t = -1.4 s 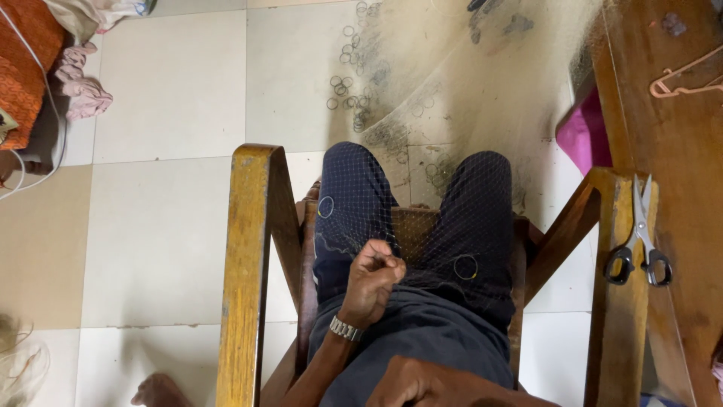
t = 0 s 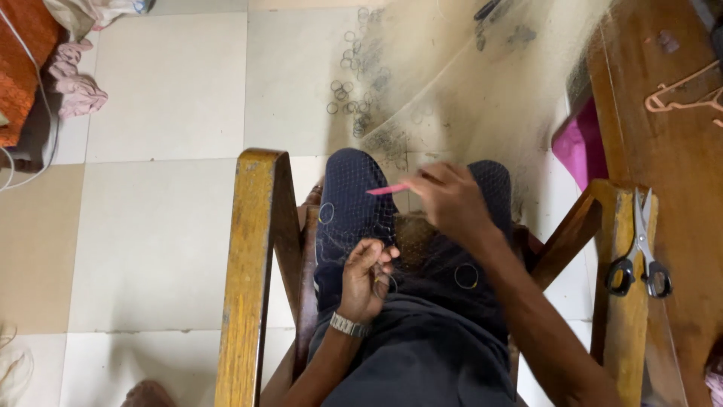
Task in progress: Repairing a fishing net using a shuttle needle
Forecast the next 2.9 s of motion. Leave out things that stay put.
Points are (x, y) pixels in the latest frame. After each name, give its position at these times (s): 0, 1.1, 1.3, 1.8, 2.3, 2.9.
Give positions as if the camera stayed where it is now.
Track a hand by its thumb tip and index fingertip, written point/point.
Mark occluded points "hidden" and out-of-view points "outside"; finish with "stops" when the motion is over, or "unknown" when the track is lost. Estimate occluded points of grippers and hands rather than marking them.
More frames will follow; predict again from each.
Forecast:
pink shuttle needle: (390, 189) (364, 242) (306, 382) (274, 387) (244, 391) (294, 393)
left hand: (377, 244)/(379, 246) (380, 242)/(379, 245) (373, 239)/(374, 244) (381, 262)/(375, 249) (393, 261)/(389, 272) (385, 235)/(388, 239)
right hand: (422, 179)/(409, 183) (383, 248)/(376, 244) (315, 356)/(318, 356) outside/(261, 400) (285, 371)/(269, 369) (309, 382)/(309, 375)

